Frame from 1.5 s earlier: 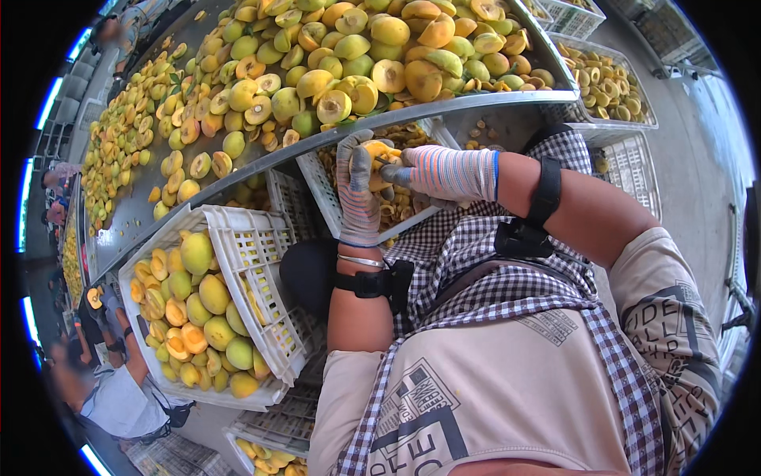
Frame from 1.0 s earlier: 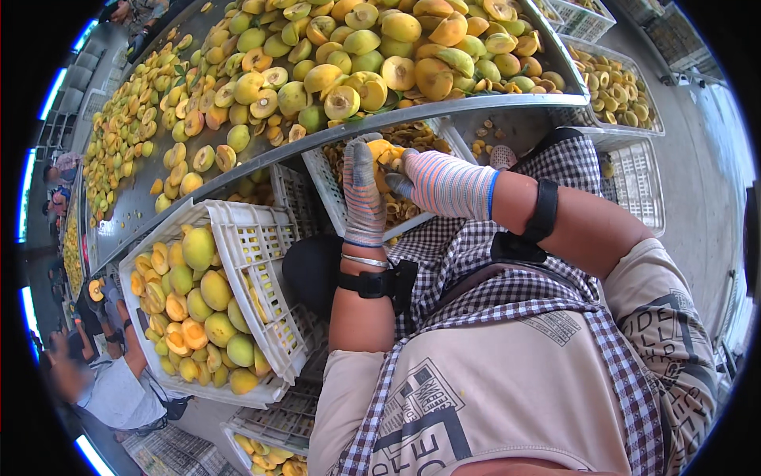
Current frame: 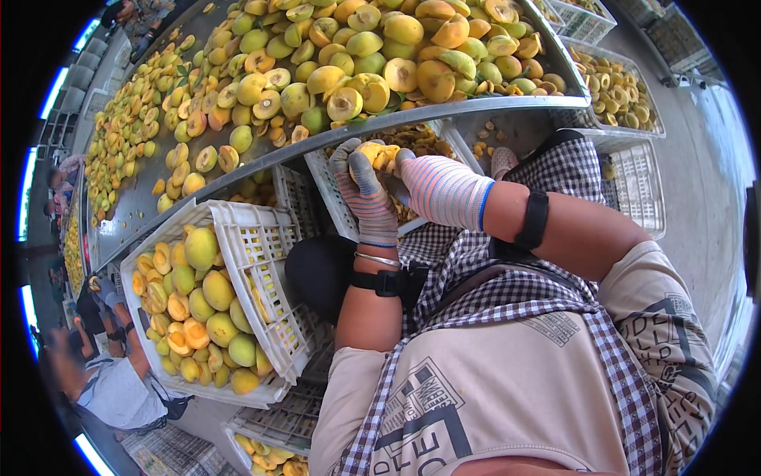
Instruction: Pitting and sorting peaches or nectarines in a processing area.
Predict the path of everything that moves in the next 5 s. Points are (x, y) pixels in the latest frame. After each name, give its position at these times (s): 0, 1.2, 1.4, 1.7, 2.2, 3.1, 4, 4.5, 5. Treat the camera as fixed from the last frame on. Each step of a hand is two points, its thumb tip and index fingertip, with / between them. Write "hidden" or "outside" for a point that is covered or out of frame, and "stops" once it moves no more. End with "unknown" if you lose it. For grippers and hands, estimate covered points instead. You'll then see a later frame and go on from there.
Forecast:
wooden-handled pitting knife: (394, 164) (403, 163) (398, 164) (394, 168) (436, 149) (407, 158) (402, 164) (402, 165) (410, 167)
left hand: (356, 157)/(358, 144) (351, 156)/(370, 139) (356, 157)/(364, 142) (355, 165)/(356, 142) (356, 154)/(378, 152) (368, 160)/(381, 137) (366, 165)/(363, 139) (374, 164)/(361, 141) (398, 173)/(372, 140)
right hand: (402, 187)/(411, 170) (405, 182)/(420, 165) (401, 190)/(411, 176) (383, 181)/(403, 176) (428, 171)/(431, 156) (410, 179)/(421, 163) (406, 188)/(419, 180) (400, 184)/(412, 174) (403, 164)/(413, 193)

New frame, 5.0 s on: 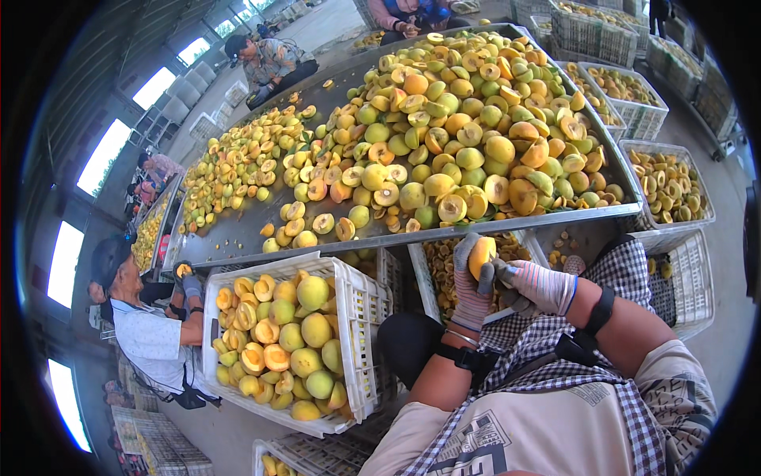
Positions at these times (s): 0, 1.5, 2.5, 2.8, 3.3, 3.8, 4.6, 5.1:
orange-yellow peach half: (482, 256) (481, 259) (502, 260) (507, 253) (513, 258) (508, 264) (529, 263) (550, 256)
wooden-handled pitting knife: (499, 264) (500, 269) (520, 237) (526, 228) (526, 238) (516, 255) (539, 234) (561, 224)
left hand: (490, 267)/(473, 238) (458, 247)/(479, 239) (490, 246)/(498, 242) (493, 249)/(496, 244) (511, 256)/(509, 248) (502, 263)/(510, 254) (504, 269)/(516, 246) (476, 260)/(493, 240)
right hand: (494, 261)/(498, 286) (485, 267)/(496, 290) (509, 259)/(520, 226) (511, 242)/(515, 234) (510, 257)/(525, 227) (509, 280)/(519, 245) (543, 251)/(525, 250) (567, 242)/(543, 237)

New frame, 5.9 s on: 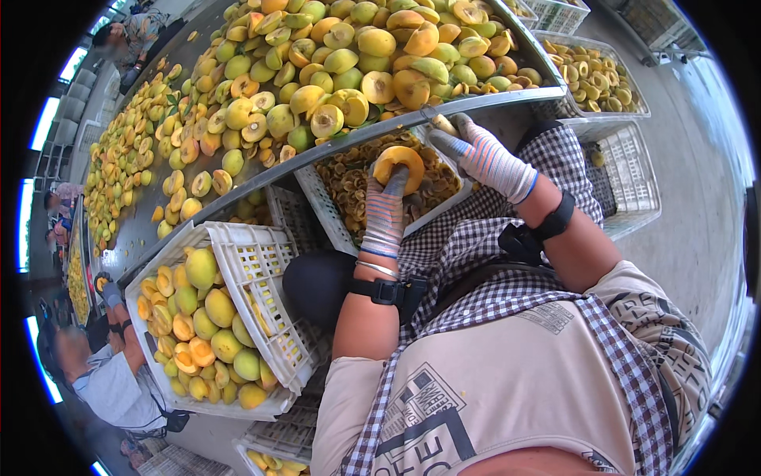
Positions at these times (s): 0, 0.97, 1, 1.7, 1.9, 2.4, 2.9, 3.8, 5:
orange-yellow peach half: (398, 168) (381, 157) (380, 156) (375, 160) (375, 159) (369, 163) (344, 163) (383, 161) (376, 165)
wooden-handled pitting knife: (440, 123) (397, 169) (397, 168) (391, 171) (391, 170) (382, 169) (386, 178) (417, 163) (390, 171)
left hand: (406, 164)/(405, 154) (371, 164)/(369, 146) (370, 165)/(368, 146) (358, 172)/(359, 151) (357, 169)/(361, 150) (346, 171)/(356, 153) (334, 169)/(346, 155) (383, 159)/(382, 146) (358, 178)/(358, 150)
right hand: (430, 146)/(437, 131) (404, 183)/(416, 174) (402, 182)/(415, 174) (390, 184)/(403, 185) (387, 179)/(401, 185) (382, 171)/(395, 200) (390, 198)/(412, 184) (421, 177)/(428, 168) (400, 192)/(413, 169)

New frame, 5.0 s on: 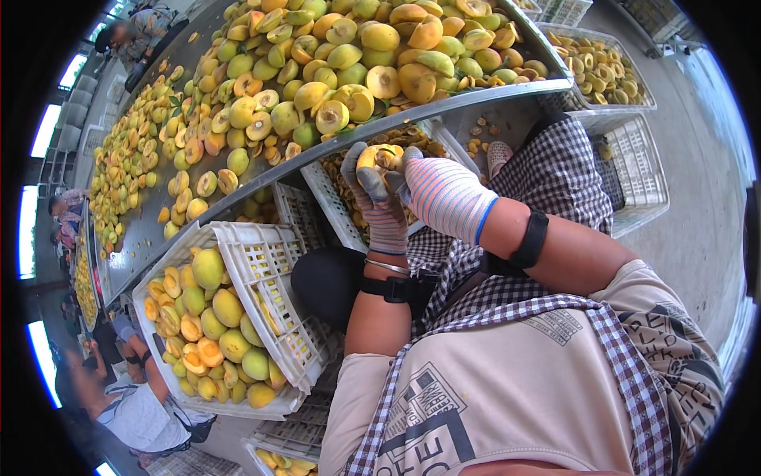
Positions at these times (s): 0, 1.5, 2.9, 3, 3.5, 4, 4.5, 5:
orange-yellow peach half: (380, 162) (368, 165) (383, 171) (375, 166) (363, 165) (369, 169) (378, 172) (378, 170)
wooden-handled pitting knife: (395, 168) (383, 169) (394, 175) (387, 167) (376, 167) (378, 171) (386, 172) (415, 127)
left hand: (363, 177)/(362, 148) (357, 181)/(345, 155) (352, 164)/(364, 150) (352, 167)/(358, 150) (345, 170)/(345, 149) (348, 168)/(353, 151) (353, 163)/(365, 151) (346, 159)/(370, 147)
right hand: (405, 189)/(418, 166) (378, 187)/(393, 179) (396, 198)/(411, 186) (390, 193)/(406, 185) (407, 208)/(403, 188) (415, 205)/(411, 199) (430, 212)/(420, 197) (417, 156)/(431, 134)

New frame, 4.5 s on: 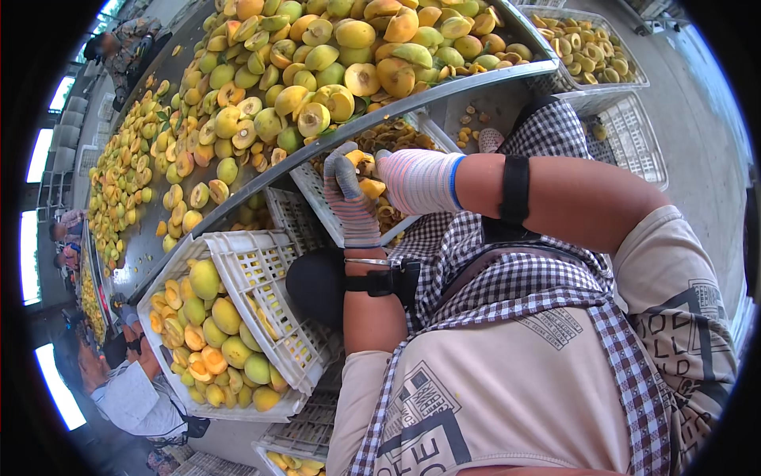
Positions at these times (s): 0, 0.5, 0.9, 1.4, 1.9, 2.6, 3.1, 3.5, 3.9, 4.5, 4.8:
orange-yellow peach half: (363, 170) (363, 167) (389, 167) (390, 165) (401, 150) (392, 163) (373, 171) (374, 171) (411, 117) (586, 159) (586, 159)
wooden-handled pitting knife: (372, 169) (396, 121) (409, 136) (418, 137) (467, 112) (423, 162) (406, 168) (403, 171) (518, 117) (482, 124) (420, 92)
left hand: (336, 164)/(349, 150) (329, 160)/(354, 145) (385, 162)/(379, 145) (402, 160)/(390, 142) (442, 149)/(404, 120) (410, 156)/(381, 139) (392, 179)/(356, 152) (385, 175)/(352, 151) (443, 106)/(424, 90) (427, 133)/(425, 127) (349, 122)/(346, 116)
right hand: (419, 206)/(409, 191) (399, 151)/(413, 127) (399, 171)/(401, 141) (411, 166)/(410, 141) (464, 114)/(449, 127) (442, 193)/(449, 172) (428, 198)/(435, 179) (431, 202)/(432, 177) (515, 146)/(501, 113) (494, 152)/(483, 132) (437, 119)/(423, 104)

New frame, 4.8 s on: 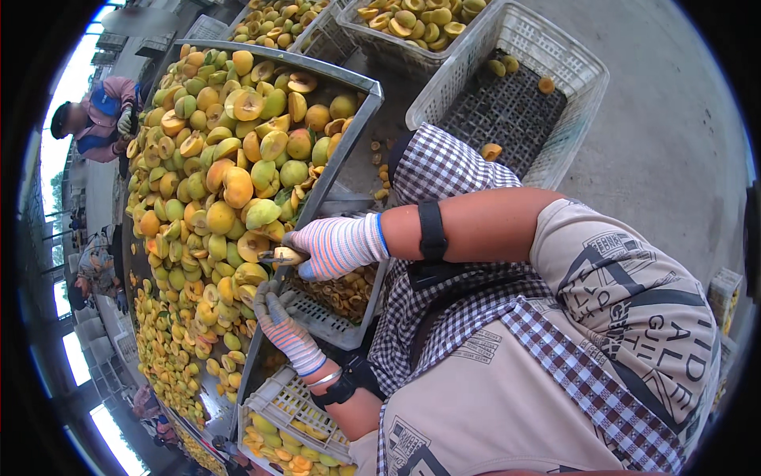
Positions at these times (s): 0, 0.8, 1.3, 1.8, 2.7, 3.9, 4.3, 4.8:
wooden-handled pitting knife: (283, 256) (323, 273) (333, 256) (291, 288) (285, 320) (296, 313) stops
yellow-green peach half: (263, 213) (266, 217) (247, 304) (284, 321) (276, 337) (282, 336) (283, 339) (287, 327)
left hand: (268, 293)/(266, 283) (289, 215)/(259, 200) (228, 318)/(247, 290) (263, 335)/(273, 298) (270, 346)/(265, 315) (272, 344)/(267, 320) (267, 349)/(267, 320) (268, 334)/(271, 310)
right hand: (307, 272)/(295, 255) (343, 282)/(338, 262) (343, 276)/(342, 251) (299, 307)/(291, 271) (299, 327)/(299, 311) (312, 330)/(310, 308) (312, 336)/(308, 312) (315, 331)/(310, 310)

